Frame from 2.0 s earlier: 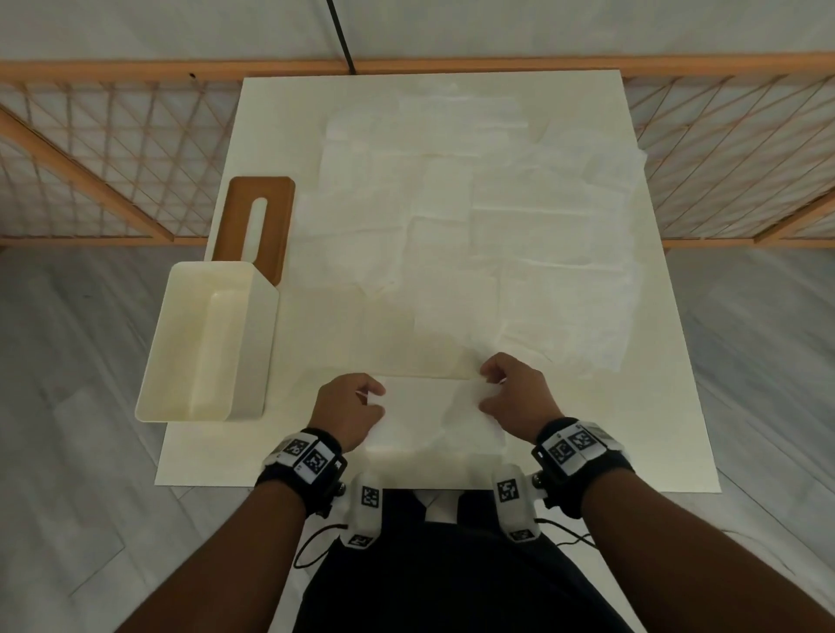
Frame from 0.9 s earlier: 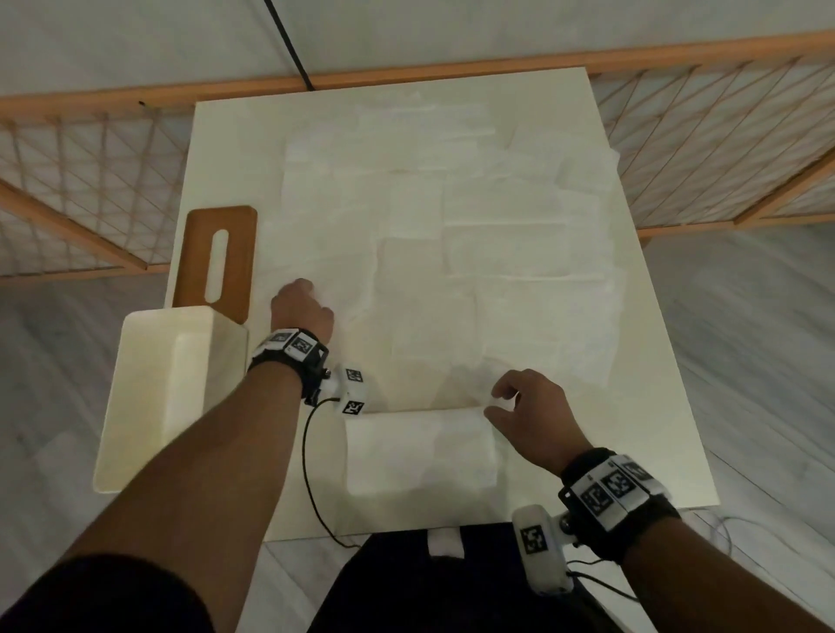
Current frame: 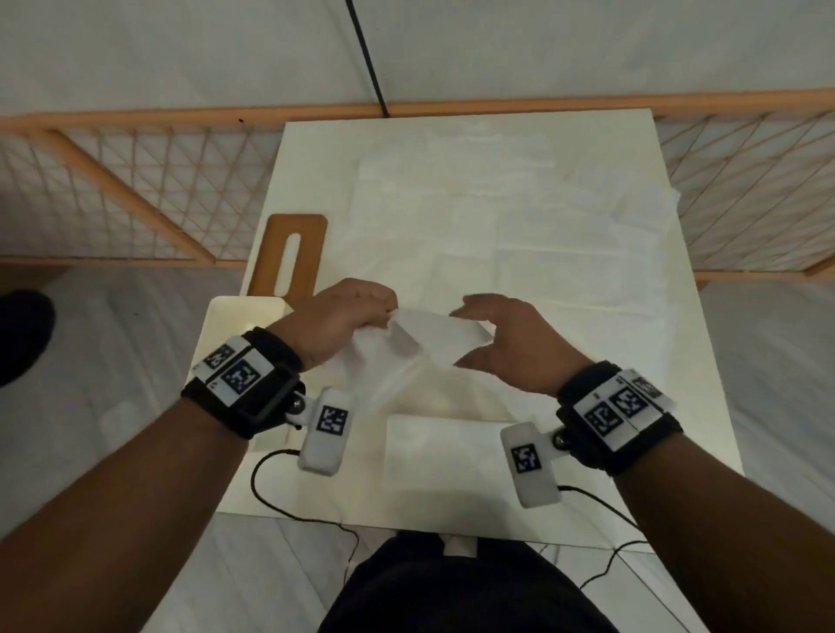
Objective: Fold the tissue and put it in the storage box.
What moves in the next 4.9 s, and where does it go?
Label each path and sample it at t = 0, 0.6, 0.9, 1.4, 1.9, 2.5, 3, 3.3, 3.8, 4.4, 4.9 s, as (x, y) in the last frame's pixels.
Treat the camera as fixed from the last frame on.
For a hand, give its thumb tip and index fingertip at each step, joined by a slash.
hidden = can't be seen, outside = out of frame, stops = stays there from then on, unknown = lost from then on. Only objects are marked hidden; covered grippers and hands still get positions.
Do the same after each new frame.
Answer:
white tissue: (407, 352) (457, 369) (452, 354) (437, 366) (452, 386) (452, 460) stops
white tissue: (569, 274) (569, 274) (569, 274) (569, 274) (569, 274) (569, 274) (569, 274) (569, 274) (556, 265) (532, 311) (471, 350)
left hand: (387, 321)/(371, 334) (390, 374)/(364, 326) (394, 376)/(391, 347) (379, 361)/(378, 346) (384, 392)/(380, 391) (398, 431)/(392, 426) (403, 425)/(391, 419) (394, 414)/(382, 410) (396, 387)/(390, 389) (490, 319)/(491, 278) (414, 309)/(407, 293)
right hand: (454, 360)/(446, 318) (498, 343)/(492, 328) (514, 325)/(499, 320) (488, 366)/(484, 322) (509, 392)/(516, 388) (506, 448)/(507, 434) (507, 448)/(509, 435) (532, 353)/(535, 333) (545, 275)/(539, 283) (534, 272)/(540, 293) (511, 357)/(512, 301)

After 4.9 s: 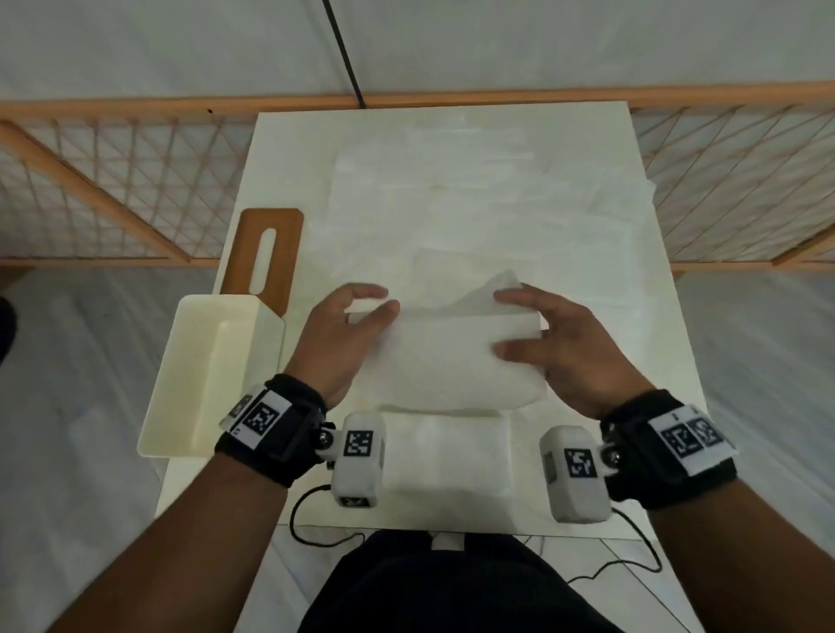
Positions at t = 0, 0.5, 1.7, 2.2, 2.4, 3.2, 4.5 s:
white tissue: (453, 345) (442, 399) (440, 454) (440, 454) (440, 454) (440, 454) hidden
white tissue: hidden hidden hidden (499, 291) (493, 307) (453, 392) (445, 459)
left hand: (394, 304)/(387, 288) (381, 393)/(382, 392) (376, 407)/(370, 408) (391, 362)/(381, 321) (436, 338)/(408, 274) (409, 359)/(408, 342) (386, 413)/(377, 408)
right hand: (493, 351)/(493, 294) (499, 393)/(503, 400) (509, 304)/(508, 293) (510, 280)/(511, 291) (539, 277)/(538, 284) (506, 360)/(515, 348) (503, 379)/(511, 369)

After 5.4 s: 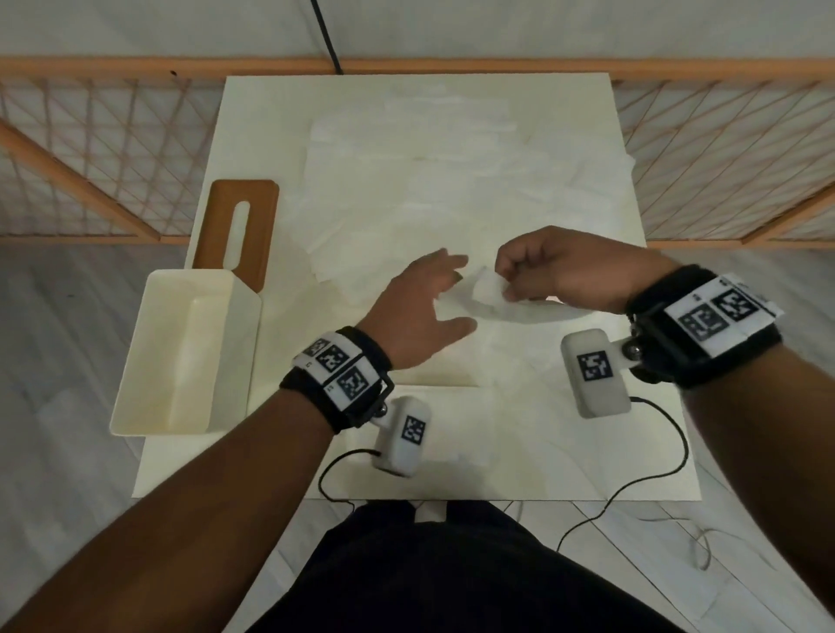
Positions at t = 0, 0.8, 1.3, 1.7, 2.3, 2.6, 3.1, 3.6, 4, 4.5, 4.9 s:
white tissue: (502, 298) (426, 326) (428, 342) (426, 414) (422, 425) (422, 425) (422, 425) (422, 425) (422, 425) (422, 425) hidden
white tissue: hidden hidden hidden hidden hidden hidden (433, 284) (444, 322) (434, 352) (427, 377) (423, 423)
left hand: (472, 322)/(468, 267) (363, 295)/(355, 262) (375, 332)/(372, 327) (372, 382)/(369, 385) (367, 387)/(356, 381) (363, 370)/(356, 369) (374, 357)/(346, 293) (400, 345)/(364, 264) (378, 328)/(382, 316) (367, 357)/(367, 357) (371, 391)/(364, 385)
right hand: (505, 294)/(512, 299) (477, 323)/(491, 240) (486, 338)/(494, 331) (484, 393)/(486, 372) (481, 361)/(478, 341) (504, 322)/(487, 314) (510, 273)/(507, 270) (520, 299)/(527, 280) (493, 329)/(496, 313) (488, 366)/(488, 364) (479, 395)/(477, 395)

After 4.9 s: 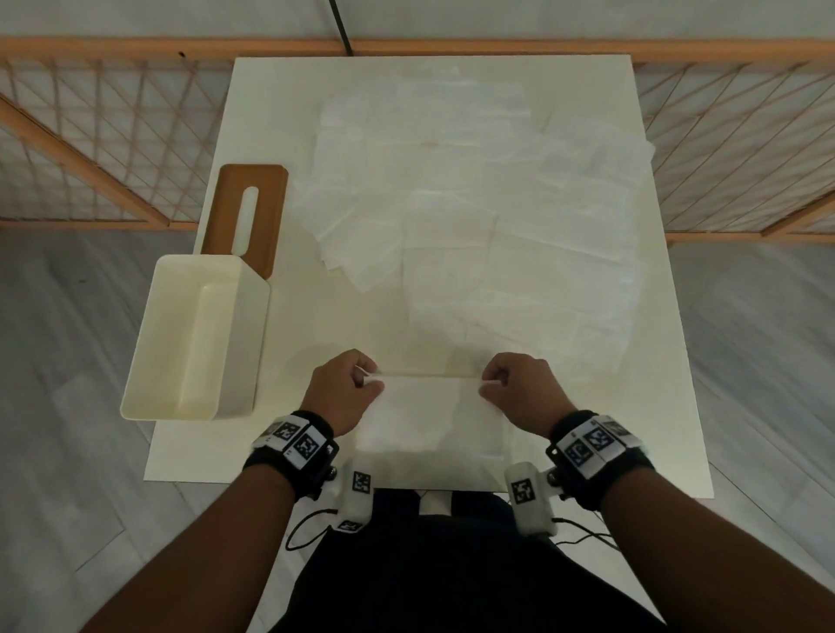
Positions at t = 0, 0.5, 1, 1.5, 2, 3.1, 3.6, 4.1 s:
white tissue: (565, 232) (565, 232) (548, 250) (504, 279) (443, 306) (440, 404) (433, 421) (429, 425)
left hand: (379, 381)/(373, 375) (377, 370)/(365, 365) (378, 350)/(370, 349) (460, 299)/(456, 279) (382, 280)/(339, 227) (371, 356)/(368, 353) (376, 391)/(367, 381) (362, 359)/(354, 358)
right hand: (488, 387)/(487, 387) (510, 329)/(514, 313) (550, 266)/(542, 275) (522, 269)/(524, 281) (498, 318)/(524, 226) (493, 361)/(494, 348) (482, 389)/(482, 380) (501, 283)/(497, 280)

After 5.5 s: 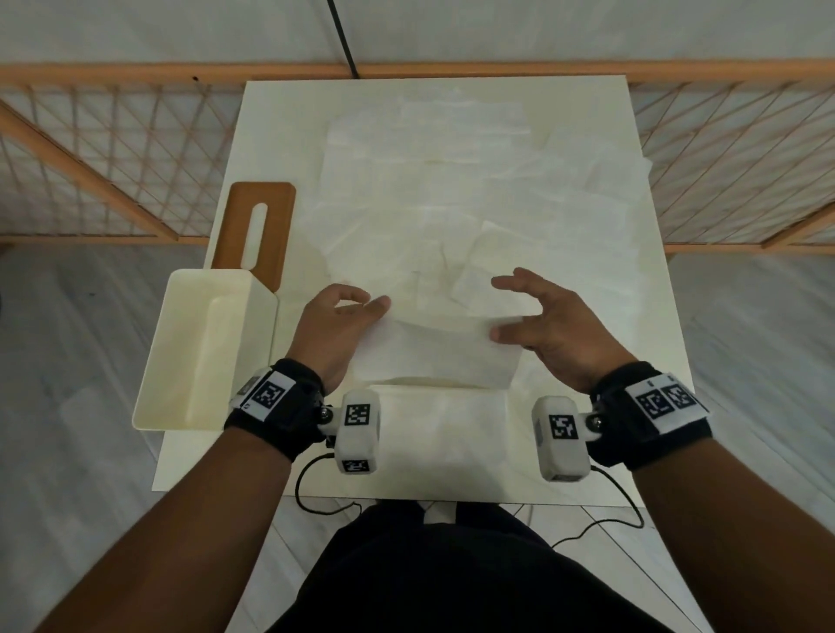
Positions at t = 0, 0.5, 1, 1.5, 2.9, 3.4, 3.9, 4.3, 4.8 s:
white tissue: (437, 350) (436, 354) (435, 402) (434, 427) stops
white tissue: (524, 268) (524, 268) (524, 268) (524, 268) (524, 268) (486, 275) (478, 295) (450, 323) (432, 319)
left hand: (390, 296)/(373, 295) (385, 328)/(379, 324) (371, 368)/(369, 369) (378, 401)/(370, 390) (366, 392)/(359, 388) (378, 352)/(380, 319) (427, 289)/(428, 272) (397, 322)/(372, 259) (387, 305)/(377, 297)
right hand: (487, 341)/(488, 280) (492, 325)/(489, 324) (499, 365)/(498, 358) (490, 406)/(495, 393) (496, 356)/(505, 335) (499, 287)/(509, 292) (515, 270)/(488, 283) (500, 327)/(513, 275) (490, 303)/(488, 297)

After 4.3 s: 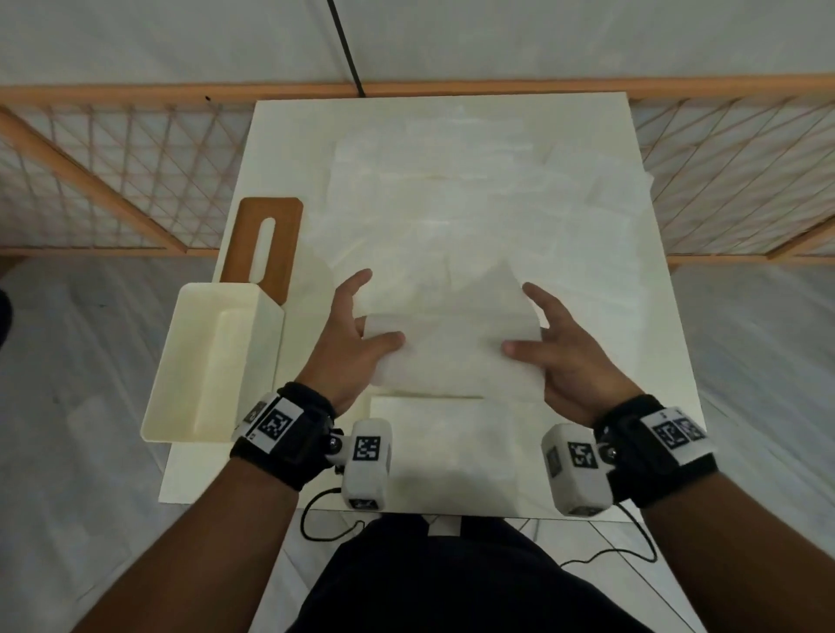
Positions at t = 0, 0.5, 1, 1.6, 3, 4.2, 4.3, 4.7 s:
white tissue: (454, 339) (437, 334) (446, 412) (440, 437) stops
white tissue: hidden hidden (381, 273) (381, 273) (381, 273) (372, 281) (375, 282) (417, 354)
left hand: (402, 336)/(378, 274) (392, 319)/(383, 311) (385, 380)/(382, 370) (385, 406)/(375, 398) (374, 297)/(365, 285) (374, 247)/(353, 254) (347, 223)/(337, 236) (354, 346)/(329, 292)
right hand: (504, 341)/(517, 289) (494, 317)/(492, 311) (500, 384)/(502, 382) (493, 416)/(496, 410) (490, 368)/(493, 366) (427, 332)/(434, 239) (433, 311)/(426, 275) (466, 316)/(473, 282)

